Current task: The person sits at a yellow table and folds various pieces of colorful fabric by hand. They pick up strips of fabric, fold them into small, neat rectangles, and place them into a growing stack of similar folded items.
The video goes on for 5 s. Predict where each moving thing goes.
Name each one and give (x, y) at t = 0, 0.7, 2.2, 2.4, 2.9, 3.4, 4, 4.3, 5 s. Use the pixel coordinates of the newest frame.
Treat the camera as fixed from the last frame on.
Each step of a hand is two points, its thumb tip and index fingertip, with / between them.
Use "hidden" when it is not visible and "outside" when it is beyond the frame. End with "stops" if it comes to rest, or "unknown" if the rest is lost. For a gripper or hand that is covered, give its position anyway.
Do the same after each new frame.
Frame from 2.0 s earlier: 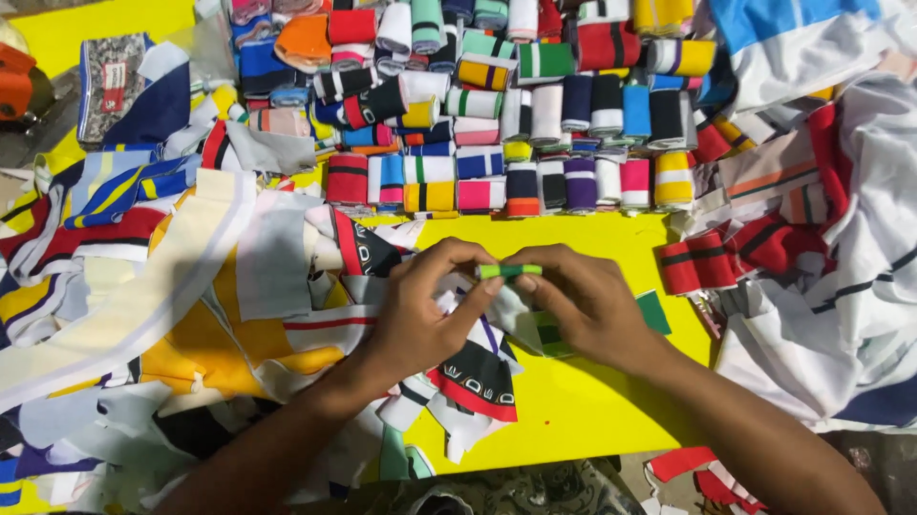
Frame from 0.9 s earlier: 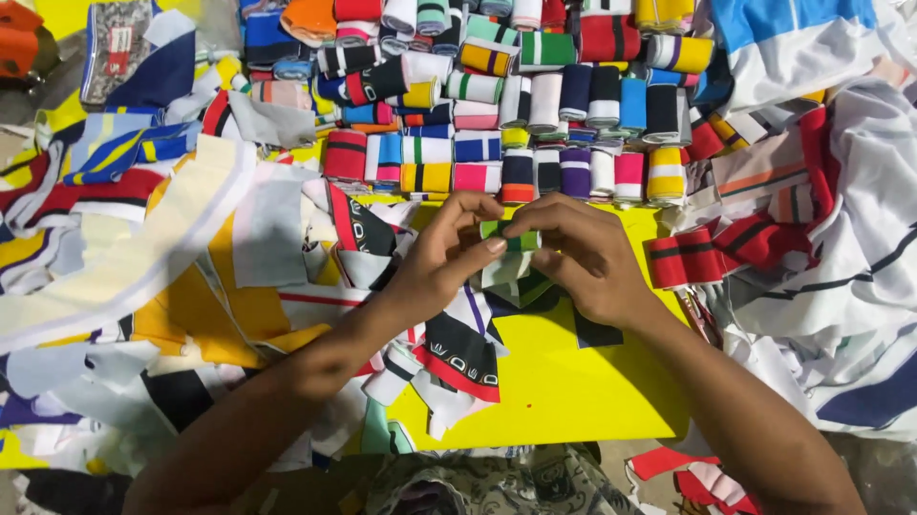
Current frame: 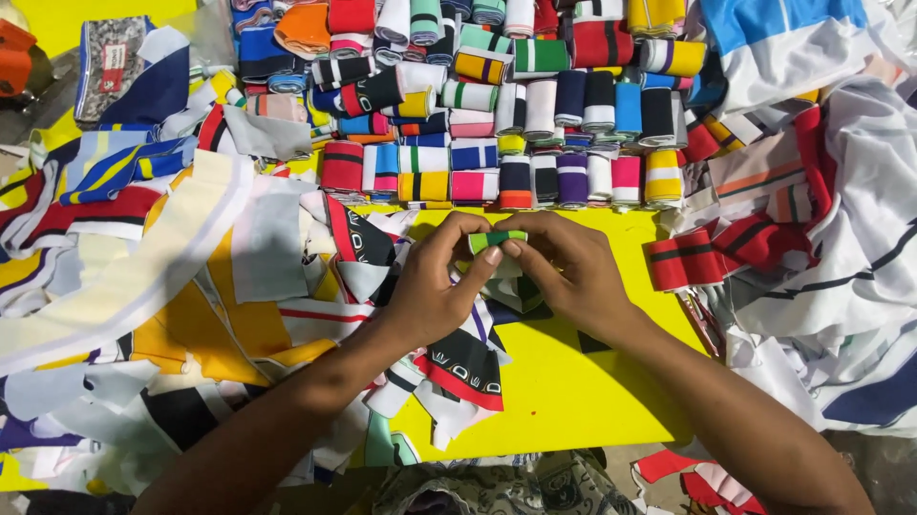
left hand: (494, 260)/(490, 232) (480, 249)/(482, 224) (486, 259)/(485, 234) (480, 255)/(482, 235) (463, 250)/(480, 225) (473, 241)/(477, 222) (466, 244)/(478, 225) (466, 241)/(480, 225) (452, 244)/(470, 217)

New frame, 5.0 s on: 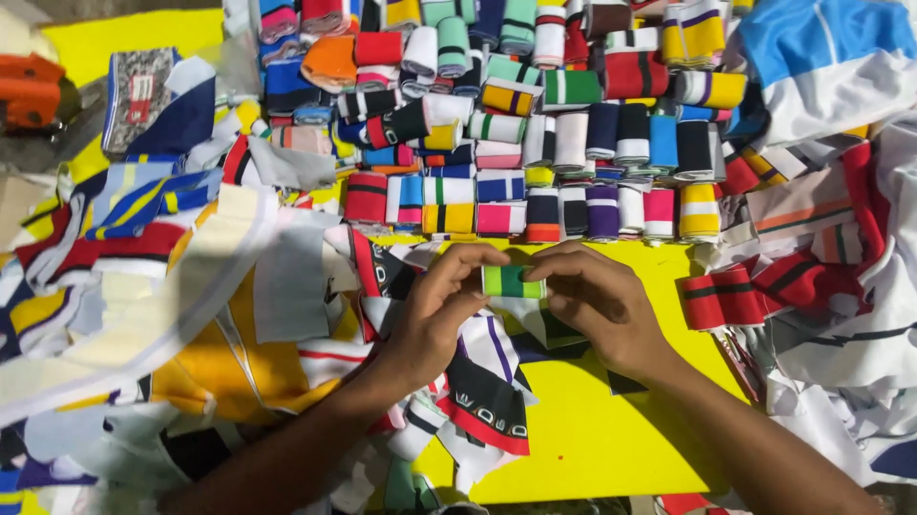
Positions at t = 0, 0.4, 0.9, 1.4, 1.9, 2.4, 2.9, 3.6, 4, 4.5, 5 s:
left hand: (483, 291)/(500, 262) (514, 293)/(509, 269) (512, 290)/(517, 270) (509, 298)/(510, 275) (480, 285)/(507, 258) (509, 310)/(516, 275) (511, 307)/(515, 278) (510, 311)/(515, 284) (496, 297)/(503, 270) (500, 297)/(511, 264) (513, 305)/(513, 280)
right hand: (556, 297)/(529, 275) (546, 294)/(529, 278) (537, 286)/(509, 248) (550, 295)/(535, 267) (565, 297)/(535, 271) (541, 304)/(529, 271) (539, 304)/(527, 273) (539, 304)/(527, 278) (543, 298)/(528, 267) (564, 294)/(533, 271) (544, 297)/(529, 267)

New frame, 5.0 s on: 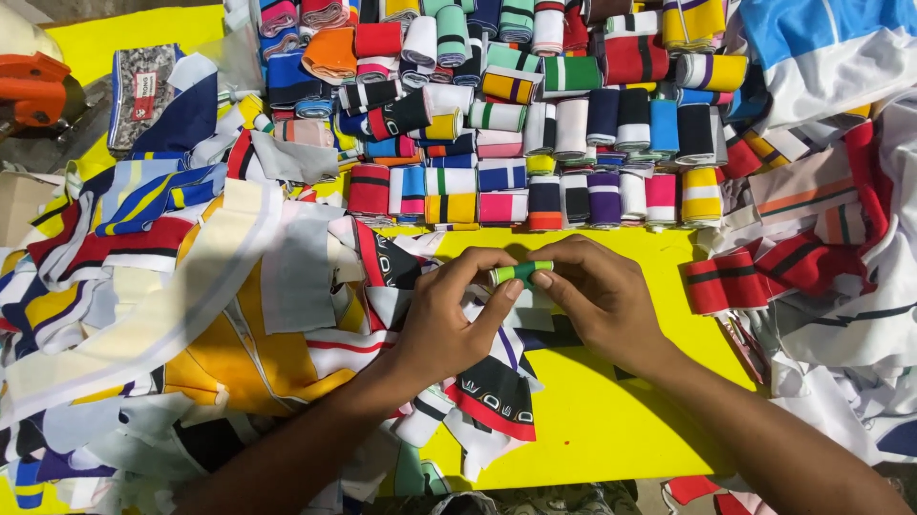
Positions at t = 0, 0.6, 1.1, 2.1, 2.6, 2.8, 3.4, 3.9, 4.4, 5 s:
green striped fabric strip: (523, 272) (521, 271) (523, 273) (528, 274) (523, 275) (520, 272) (521, 265) (524, 269) (515, 260) (501, 286)
left hand: (515, 290)/(515, 265) (514, 285)/(510, 257) (513, 286)/(514, 260) (515, 295)/(520, 265) (512, 294)/(518, 260) (503, 288)/(510, 259) (511, 284)/(508, 257) (513, 290)/(513, 262) (502, 273)/(503, 248) (515, 294)/(505, 253)
right hand: (547, 282)/(531, 253) (537, 291)/(525, 255) (545, 285)/(528, 256) (544, 285)/(530, 255) (546, 286)/(533, 256) (546, 286)/(529, 261) (539, 286)/(523, 246) (544, 283)/(528, 258) (528, 292)/(525, 217) (524, 299)/(506, 270)

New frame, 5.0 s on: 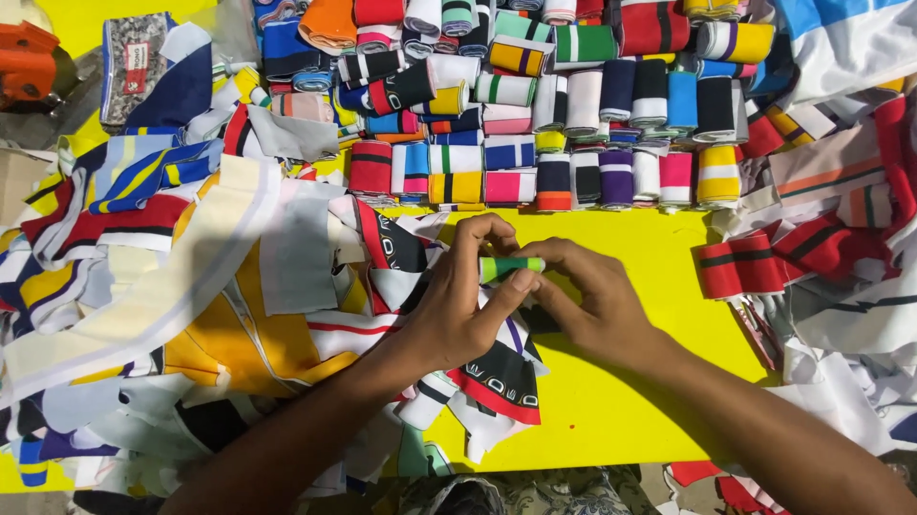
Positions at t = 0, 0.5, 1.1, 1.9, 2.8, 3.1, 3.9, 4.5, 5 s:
green striped fabric strip: (510, 267) (528, 245) (534, 245) (529, 246) (687, 177) (678, 177) (671, 175) stops
left hand: (526, 276)/(515, 233) (514, 263)/(509, 234) (520, 263)/(520, 233) (523, 265)/(521, 219) (606, 315)/(618, 271) (622, 281)/(638, 237) (640, 303)/(662, 261) (635, 271)/(657, 220) (642, 345)/(645, 313)
right hand: (533, 281)/(515, 252) (551, 265)/(537, 232) (549, 264)/(541, 231) (548, 268)/(533, 239) (720, 176)/(730, 148) (696, 166)/(695, 144) (679, 167)/(680, 156) (687, 165)/(692, 156) (666, 168)/(680, 167)

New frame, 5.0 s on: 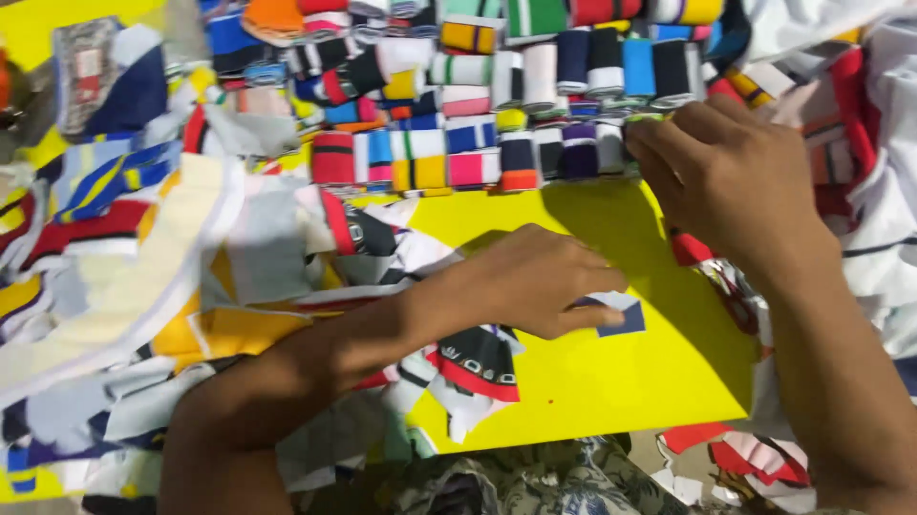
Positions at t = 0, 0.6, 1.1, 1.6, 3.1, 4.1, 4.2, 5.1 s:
navy and grey fabric strip: (609, 312) (451, 287) (459, 308) (581, 249) (580, 203) (511, 240) (498, 230) (501, 255)
black lettered fabric with red edge: (477, 362) (425, 365) (432, 381) (459, 391) (471, 374) stops
left hand: (617, 319)/(622, 288) (409, 322)/(396, 293) (436, 334)/(432, 258) (475, 375)/(481, 324) (581, 299)/(522, 135) (513, 255)/(555, 225) (500, 241)/(547, 178) (466, 251)/(479, 258)
right hand: (631, 139)/(645, 138) (511, 289)/(500, 259) (513, 295)/(508, 287) (694, 172)/(693, 160) (575, 318)/(566, 294) (577, 237)/(524, 266) (578, 233)/(502, 283) (529, 281)/(513, 277)

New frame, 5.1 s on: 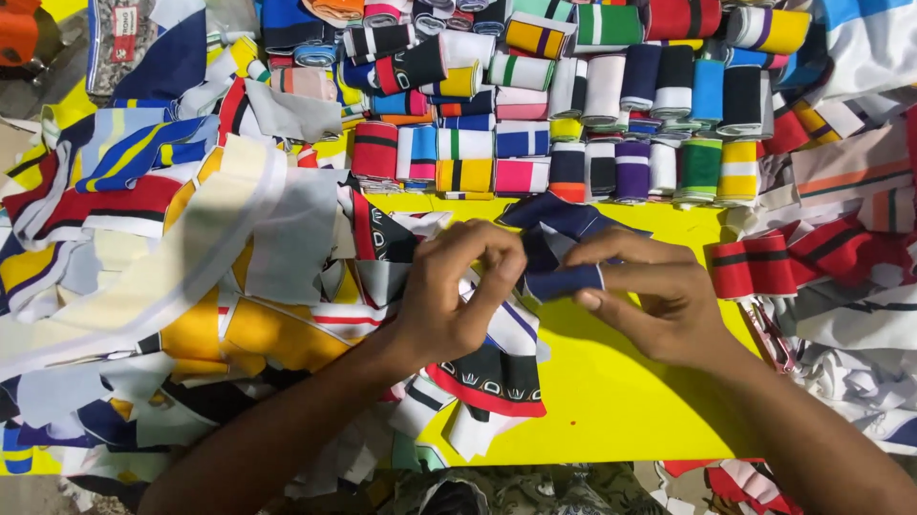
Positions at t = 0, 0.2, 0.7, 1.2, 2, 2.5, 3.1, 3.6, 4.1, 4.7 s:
left hand: (522, 262)/(530, 269) (550, 293)/(550, 248) (546, 280)/(548, 258) (542, 276)/(550, 262) (557, 262)/(561, 254) (558, 269)/(563, 254) (560, 266)/(562, 253) (560, 265)/(566, 247) (561, 270)/(565, 249) (562, 277)/(564, 252)
right hand: (578, 298)/(563, 293) (565, 280)/(549, 271) (562, 285)/(582, 247) (573, 272)/(558, 256) (584, 256)/(564, 254) (579, 258)/(562, 249) (580, 262)/(565, 247) (580, 262)/(574, 242) (580, 265)/(570, 244) (586, 269)/(582, 246)

